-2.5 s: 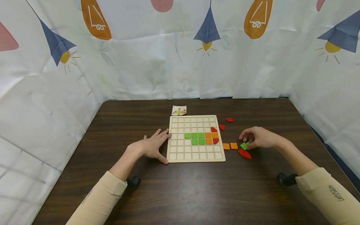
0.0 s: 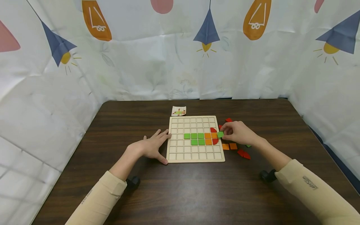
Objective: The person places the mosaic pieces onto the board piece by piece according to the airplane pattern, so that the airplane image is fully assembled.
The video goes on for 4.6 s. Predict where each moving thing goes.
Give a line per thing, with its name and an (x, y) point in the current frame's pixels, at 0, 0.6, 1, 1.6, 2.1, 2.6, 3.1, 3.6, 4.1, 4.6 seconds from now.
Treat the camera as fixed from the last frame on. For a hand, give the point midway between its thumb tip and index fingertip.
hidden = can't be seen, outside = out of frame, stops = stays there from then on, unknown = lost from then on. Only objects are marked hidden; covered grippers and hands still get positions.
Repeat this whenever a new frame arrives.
green square tile: (220, 134) (209, 135) (202, 135) (194, 139) (190, 140) (187, 141) stops
right hand: (218, 136) (206, 136) (199, 138) (190, 142) (185, 142) (182, 143) (182, 144) (194, 138) (209, 135) (225, 136)

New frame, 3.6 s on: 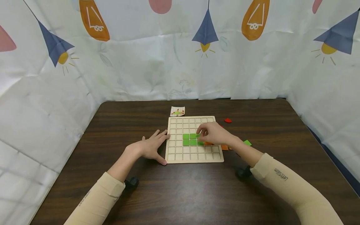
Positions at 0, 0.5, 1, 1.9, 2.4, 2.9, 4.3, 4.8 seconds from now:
green square tile: (247, 143) (247, 143) (247, 143) (247, 143) (246, 144) (244, 142) (226, 136) (218, 135)
right hand: (193, 139) (208, 135) (224, 136) (240, 142) (244, 145) (241, 143) (225, 138) (215, 137)

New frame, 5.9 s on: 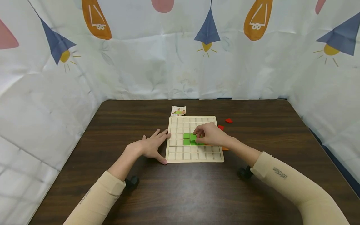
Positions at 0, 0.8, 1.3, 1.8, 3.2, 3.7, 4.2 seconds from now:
green square tile: (193, 137) (182, 141) stops
right hand: (190, 139) (177, 143) (175, 143) (175, 144) (211, 131) (217, 129) (216, 129)

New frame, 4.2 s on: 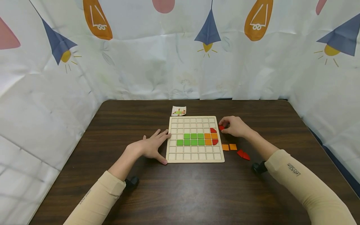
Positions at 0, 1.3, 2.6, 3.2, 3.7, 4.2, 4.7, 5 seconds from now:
red quarter-circle tile: (222, 128) (221, 129) (193, 133) (183, 135) (180, 136) stops
right hand: (217, 129) (218, 130) (188, 134) (177, 137) (175, 137) (180, 136) (197, 130) (207, 127)

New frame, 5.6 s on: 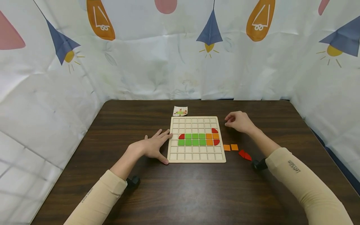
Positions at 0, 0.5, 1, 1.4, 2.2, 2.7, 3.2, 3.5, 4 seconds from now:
red quarter-circle tile: (231, 121) (231, 121) (230, 122) (232, 122) (229, 125) (228, 125) (221, 125) (215, 127) (206, 129)
right hand: (222, 123) (226, 121) (227, 123) (226, 124) (227, 125) (225, 125) (218, 126) (212, 128) (202, 131)

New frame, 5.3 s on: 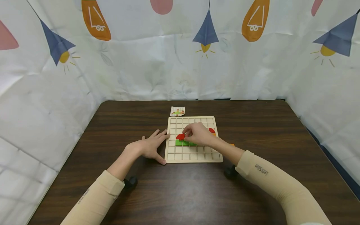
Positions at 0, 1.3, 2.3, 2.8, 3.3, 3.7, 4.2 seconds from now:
red quarter-circle tile: (182, 136) (172, 142) stops
right hand: (178, 138) (168, 143) (167, 145) (167, 142) (167, 145) (175, 143) (196, 139)

